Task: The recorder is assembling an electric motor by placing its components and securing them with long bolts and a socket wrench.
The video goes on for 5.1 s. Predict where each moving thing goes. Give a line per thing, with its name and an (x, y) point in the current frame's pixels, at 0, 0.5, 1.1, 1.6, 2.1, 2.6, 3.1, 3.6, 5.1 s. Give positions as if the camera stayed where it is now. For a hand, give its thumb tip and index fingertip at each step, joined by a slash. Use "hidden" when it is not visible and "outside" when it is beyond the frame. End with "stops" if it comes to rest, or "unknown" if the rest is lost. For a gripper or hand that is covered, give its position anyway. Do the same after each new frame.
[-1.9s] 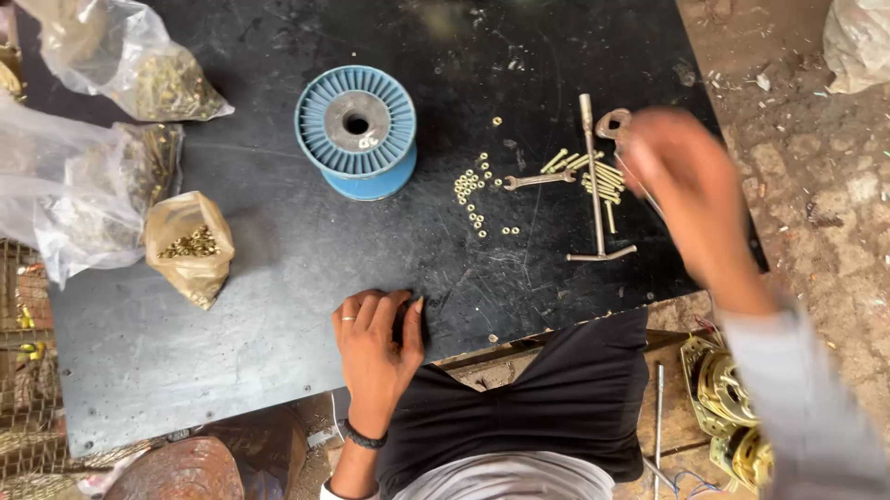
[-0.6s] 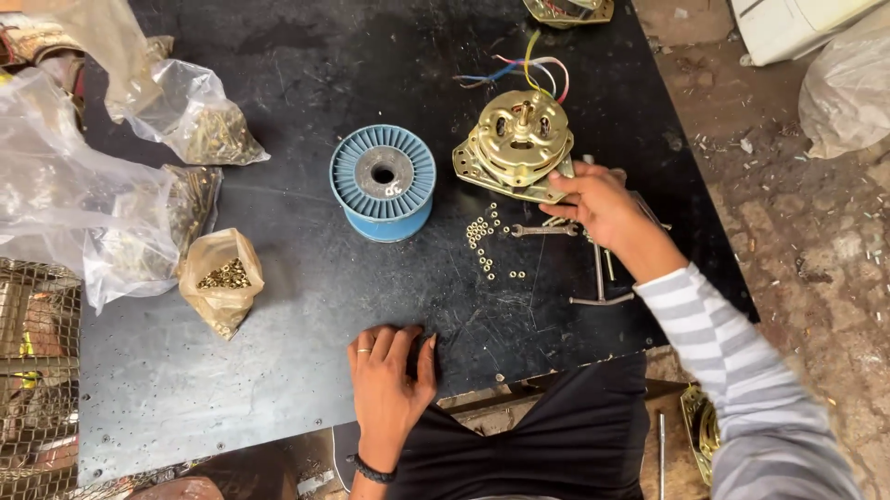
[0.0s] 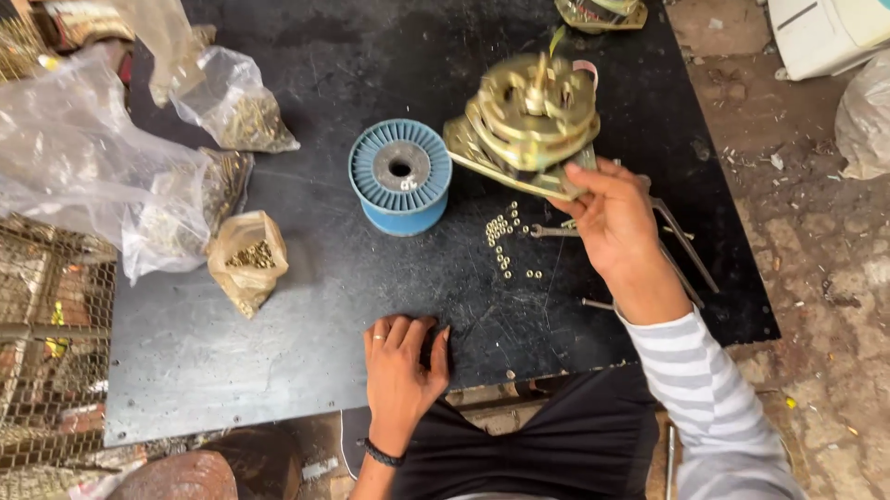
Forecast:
brass-coloured electric motor with wires: (530, 122) (398, 131) (368, 113) (426, 200) (461, 237) (466, 240) (452, 241) (450, 242) (450, 253)
blue plastic spool: (400, 175) (400, 175) (400, 175) (416, 270) hidden hidden hidden hidden hidden
handful of long brass bolts: (605, 227) (605, 227) (605, 227) (605, 227) (605, 227) (594, 217) (628, 229) (625, 238) (469, 341)
left hand: (444, 332)/(434, 321) (442, 330)/(433, 328) (299, 139)/(303, 157) (355, 214)/(358, 224) (453, 313)/(420, 287) (464, 326)/(437, 283) (400, 303)/(398, 276) (419, 330)/(416, 316) (467, 337)/(480, 323)
right hand: (574, 170)/(570, 160) (457, 161)/(446, 160) (412, 153)/(419, 172) (466, 248)/(450, 239) (611, 235)/(608, 215) (582, 221)/(581, 208) (632, 244)/(637, 226) (622, 253)/(627, 236) (488, 346)/(481, 329)

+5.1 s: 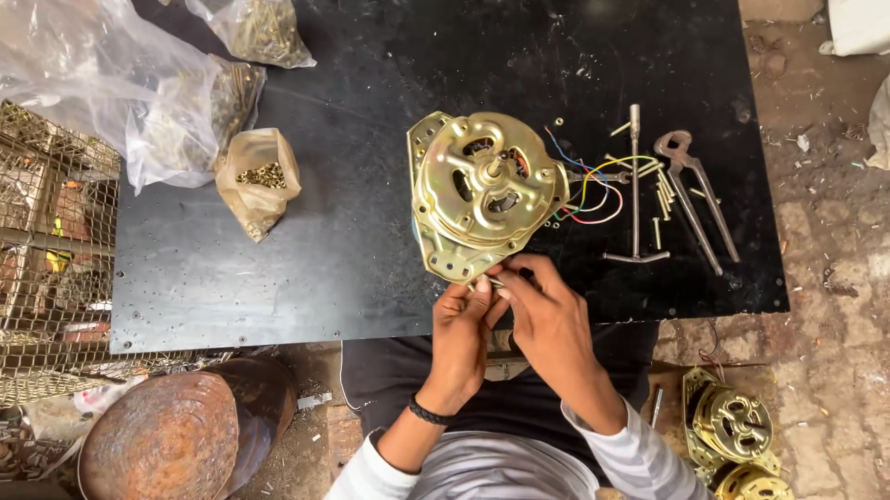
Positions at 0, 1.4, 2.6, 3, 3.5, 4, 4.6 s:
brass-coloured electric motor with wires: (484, 187) (485, 184) (526, 225) stops
handful of long brass bolts: (492, 282) hidden (525, 367) (632, 207) (533, 248) (432, 289) (528, 329)
left hand: (484, 280)/(499, 268) (407, 204)/(429, 185) (521, 368)/(521, 302) (430, 263)/(442, 258) (447, 226)/(448, 201) (435, 302)/(441, 253) (513, 349)/(484, 275)
right hand: (507, 291)/(502, 272) (548, 207)/(575, 145) (519, 364)/(513, 349) (632, 188)/(653, 166) (612, 203)/(611, 197) (550, 319)/(545, 301) (545, 312)/(536, 290)

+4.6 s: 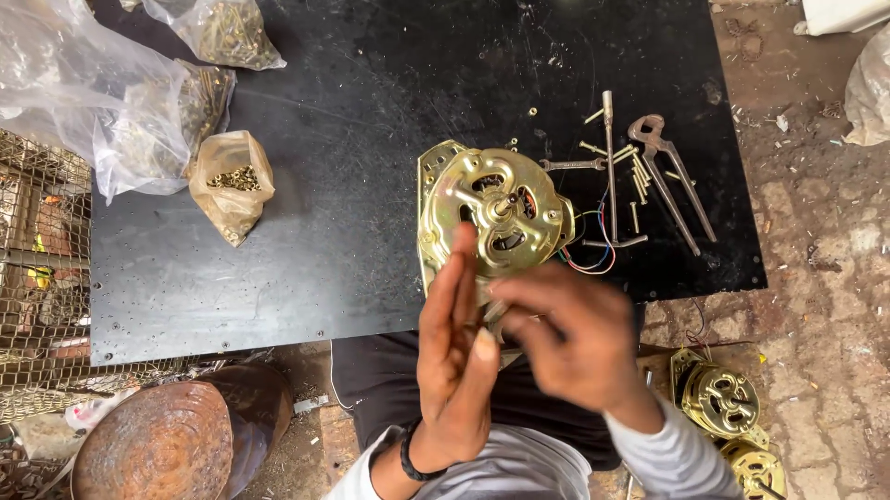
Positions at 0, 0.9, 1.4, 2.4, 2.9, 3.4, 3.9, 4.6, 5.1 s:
brass-coloured electric motor with wires: (492, 218) (490, 215) (491, 215) (477, 209) (460, 213) (469, 193) (472, 184) stops
left hand: (486, 339)/(453, 267) (515, 282)/(422, 222) (502, 295)/(418, 207) (453, 278)/(391, 171) (471, 273)/(451, 243) (447, 242)/(451, 220) (438, 250)/(409, 217) (439, 249)/(430, 234) (431, 251)/(429, 247)
right hand: (519, 301)/(508, 280) (477, 127)/(456, 130) (482, 130)/(466, 125) (542, 183)/(530, 142) (488, 175)/(479, 149) (552, 206)/(552, 166) (554, 186)/(548, 167) (527, 213)/(529, 188) (556, 183)/(550, 164)

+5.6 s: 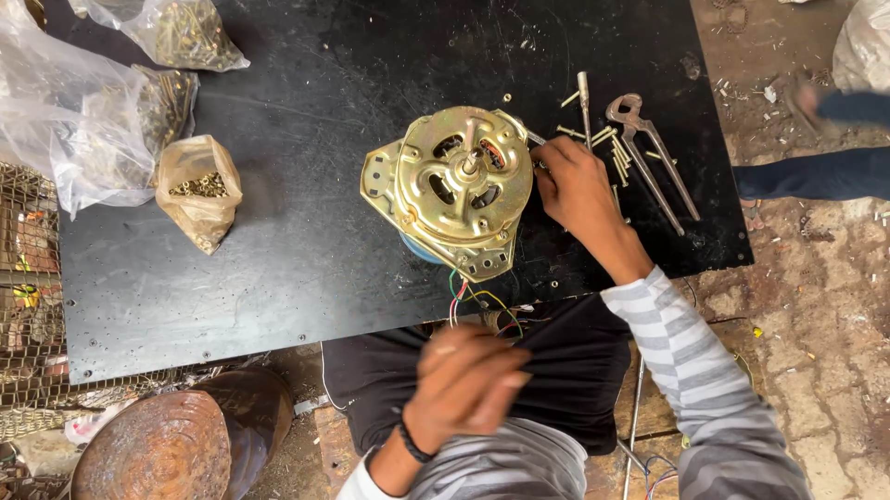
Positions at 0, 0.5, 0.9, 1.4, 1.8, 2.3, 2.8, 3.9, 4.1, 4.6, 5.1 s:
brass-coloured electric motor with wires: (456, 183) (459, 183) (456, 187) (459, 181) (459, 181) (459, 181) (459, 181) (447, 203) (446, 204) (448, 204) (440, 205)
T-handle socket wrench: (585, 118) (585, 118) (585, 118) (585, 118) (585, 118) (587, 153) (688, 205) (397, 182) (380, 186) (362, 177) (344, 183)
handful of small brass nuts: hidden hidden hidden (529, 218) (512, 276) (488, 361) hidden hidden hidden (386, 268) (380, 264)
left hand: (520, 365)/(513, 353) (512, 279)/(501, 260) (517, 288)/(516, 274) (494, 233)/(511, 218) (473, 232)/(504, 215) (489, 344)/(507, 341) (365, 262)/(384, 239) (387, 231)/(404, 226) (390, 231)/(407, 226) (363, 223)/(398, 231) (367, 206)/(395, 232)
right hand: (544, 173)/(534, 156) (546, 172)/(535, 158) (542, 174)/(534, 160) (528, 217)/(521, 198) (544, 190)/(543, 166) (593, 192)/(605, 173) (645, 172)/(646, 168) (410, 190)/(407, 202) (407, 196)/(400, 202) (407, 159)/(400, 181) (381, 165)/(360, 172)

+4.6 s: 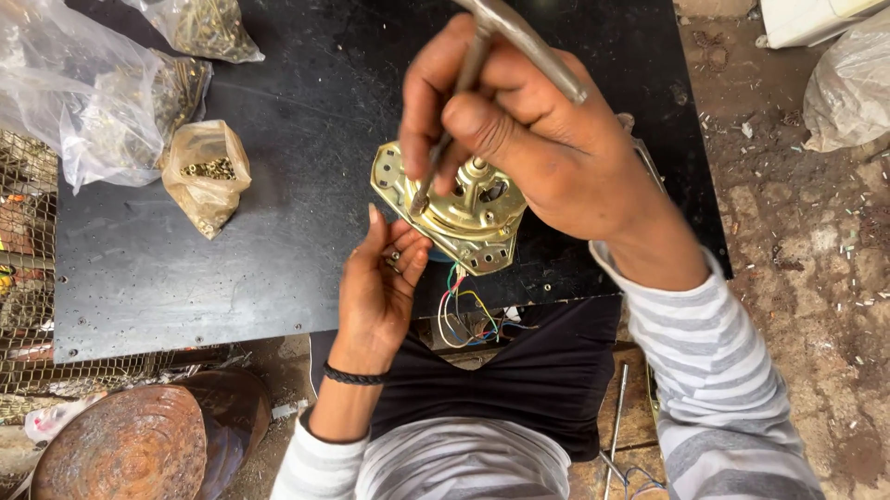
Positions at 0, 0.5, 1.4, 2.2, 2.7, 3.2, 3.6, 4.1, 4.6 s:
T-handle socket wrench: (466, 81) (458, 80) (437, 95) hidden hidden (474, 130) (457, 134) (471, 120) (602, 101)
handful of small brass nuts: (394, 258) (389, 253) (379, 243) (396, 260) (401, 260) (401, 266) (401, 265) (397, 263) hidden
left hand: (375, 213)/(407, 224) (382, 196)/(406, 223) (381, 186)/(405, 217) (394, 210)/(419, 237) (393, 214)/(415, 234) (393, 219)/(415, 236) (396, 225)/(415, 232) (390, 216)/(412, 233) (381, 160)/(388, 187)
right hand: (467, 106)/(445, 140) (429, 126)/(408, 134) (402, 138)/(406, 143) (438, 190)/(439, 201) (447, 188)/(427, 200) (435, 188)/(427, 192) (436, 184)/(425, 198) (423, 192)/(419, 189) (475, 175)/(449, 180)

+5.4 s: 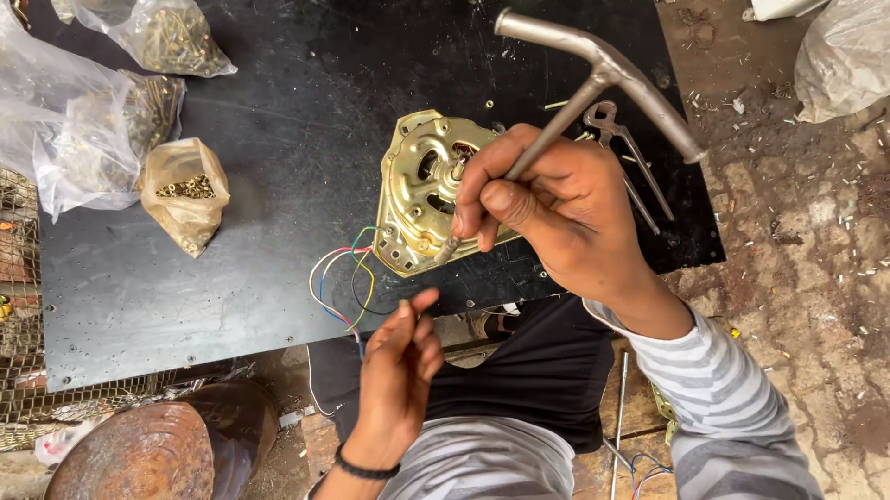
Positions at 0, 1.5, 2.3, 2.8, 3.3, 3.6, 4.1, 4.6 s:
T-handle socket wrench: (553, 128) (518, 159) (468, 172) (486, 183) (463, 189) (512, 205) (464, 198) (482, 196)
left hand: (400, 307)/(436, 306) (415, 261)/(421, 253) (388, 262)/(416, 256) (389, 263)/(411, 257) (396, 266)/(409, 260) (396, 265)/(412, 265) (395, 265)/(413, 263) (401, 273)/(413, 260)
right hand: (488, 192)/(470, 194) (451, 216)/(434, 222) (432, 218)/(430, 226) (417, 235)/(421, 208) (422, 239)/(430, 258) (413, 255)/(413, 231) (412, 258)/(415, 260) (428, 260)/(419, 267)

